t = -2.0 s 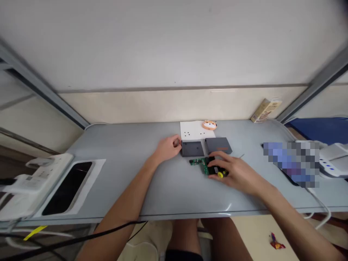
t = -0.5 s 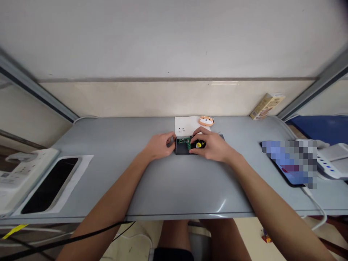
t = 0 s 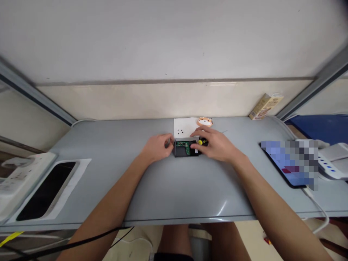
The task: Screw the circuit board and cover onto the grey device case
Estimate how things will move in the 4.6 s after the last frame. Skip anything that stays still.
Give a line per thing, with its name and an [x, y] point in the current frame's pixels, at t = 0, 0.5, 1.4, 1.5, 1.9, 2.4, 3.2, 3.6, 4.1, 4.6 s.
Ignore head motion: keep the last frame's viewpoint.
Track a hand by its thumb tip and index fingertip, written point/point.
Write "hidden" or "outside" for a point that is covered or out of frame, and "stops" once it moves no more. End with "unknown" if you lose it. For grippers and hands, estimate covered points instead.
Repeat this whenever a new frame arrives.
black and yellow screwdriver: [206, 141] [219, 123] [218, 126] [218, 127] [219, 126] [213, 129] [209, 129] [208, 129] stops
tiny black screw: [195, 132] [195, 132] [195, 131] [195, 132] [193, 133] [187, 139] [191, 146] hidden hidden hidden
left hand: [170, 144]/[172, 144] [193, 154]/[195, 141] [193, 154]/[194, 141] [193, 154]/[193, 140] [191, 148]/[190, 137] [186, 141]/[185, 141] [189, 147]/[189, 147] [192, 153]/[192, 139] [191, 153]/[193, 141] [191, 154]/[192, 148]
right hand: [193, 145]/[191, 138] [226, 111]/[218, 122] [231, 115]/[217, 124] [232, 114]/[218, 124] [236, 110]/[221, 123] [227, 112]/[215, 125] [218, 117]/[213, 120] [212, 118]/[210, 123] [208, 121]/[207, 124] [205, 121]/[206, 127]

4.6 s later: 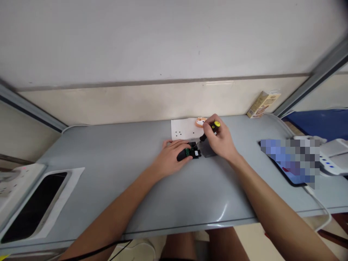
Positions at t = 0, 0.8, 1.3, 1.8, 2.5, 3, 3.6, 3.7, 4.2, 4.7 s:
right hand: [204, 123]/[205, 130] [212, 109]/[207, 121] [215, 109]/[209, 120] [214, 109]/[209, 122] [211, 111]/[206, 118] [212, 112]/[209, 120] [212, 112]/[211, 124] [213, 111]/[212, 125] [214, 110]/[211, 125] [211, 113]/[209, 123]

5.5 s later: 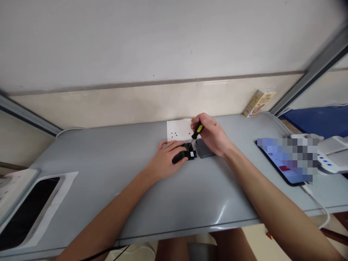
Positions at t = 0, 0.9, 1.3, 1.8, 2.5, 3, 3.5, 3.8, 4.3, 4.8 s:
black and yellow screwdriver: [197, 132] [203, 131] [202, 133] [204, 133] [202, 133] [208, 125] [207, 125] [202, 129] stops
tiny black screw: [189, 133] [189, 133] [189, 133] [189, 133] [189, 133] [189, 133] [184, 135] [180, 143] [179, 146] [180, 147]
left hand: [186, 157]/[187, 152] [186, 157]/[187, 153] [187, 157]/[188, 152] [187, 157]/[188, 153] [186, 157]/[188, 152] [177, 147]/[181, 148] [172, 142]/[174, 140] [178, 147]/[179, 144] [177, 145]/[175, 148] [177, 147]/[175, 148]
right hand: [202, 114]/[197, 123] [212, 107]/[203, 120] [200, 115]/[207, 127] [202, 113]/[207, 125] [201, 115]/[200, 129] [212, 108]/[209, 123] [217, 106]/[209, 121] [210, 109]/[204, 125] [210, 108]/[204, 125] [208, 110]/[202, 127]

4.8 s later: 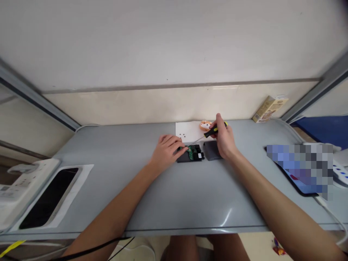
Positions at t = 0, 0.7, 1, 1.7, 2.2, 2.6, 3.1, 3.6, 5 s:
black and yellow screwdriver: [210, 133] [208, 133] [205, 135] [201, 137] [196, 136] [183, 134] [188, 135] [193, 132] [195, 131]
tiny black screw: [188, 147] [186, 146] [182, 147] [181, 147] hidden hidden hidden hidden hidden
left hand: [186, 147]/[184, 148] [185, 147]/[183, 145] [176, 140]/[180, 145] [179, 143]/[182, 150] [180, 144]/[182, 149] [181, 145]/[181, 149] [181, 144]/[181, 149] [181, 145]/[183, 146] [177, 143]/[180, 145]
right hand: [218, 113]/[211, 129] [217, 115]/[209, 129] [211, 119]/[206, 132] [205, 122]/[202, 134] [197, 122]/[197, 135] [174, 118]/[188, 130] [186, 117]/[192, 131] [196, 111]/[195, 128] [199, 109]/[198, 126]

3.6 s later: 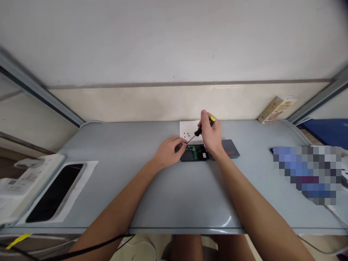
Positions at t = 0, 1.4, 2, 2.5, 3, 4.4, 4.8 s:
right hand: [204, 110]/[201, 127] [206, 108]/[204, 126] [199, 112]/[202, 128] [194, 110]/[197, 123] [193, 113]/[196, 126] [191, 113]/[198, 126] [198, 111]/[199, 119]

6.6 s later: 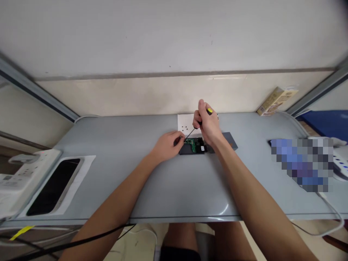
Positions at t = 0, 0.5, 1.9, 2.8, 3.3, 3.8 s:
left hand: [183, 139]/[185, 141] [182, 139]/[185, 140] [176, 136]/[180, 136] [181, 142]/[186, 143] stops
right hand: [202, 98]/[203, 113] [198, 101]/[203, 114] [205, 99]/[193, 107] [200, 107]/[202, 113] [200, 107]/[200, 118] [191, 114]/[199, 116]

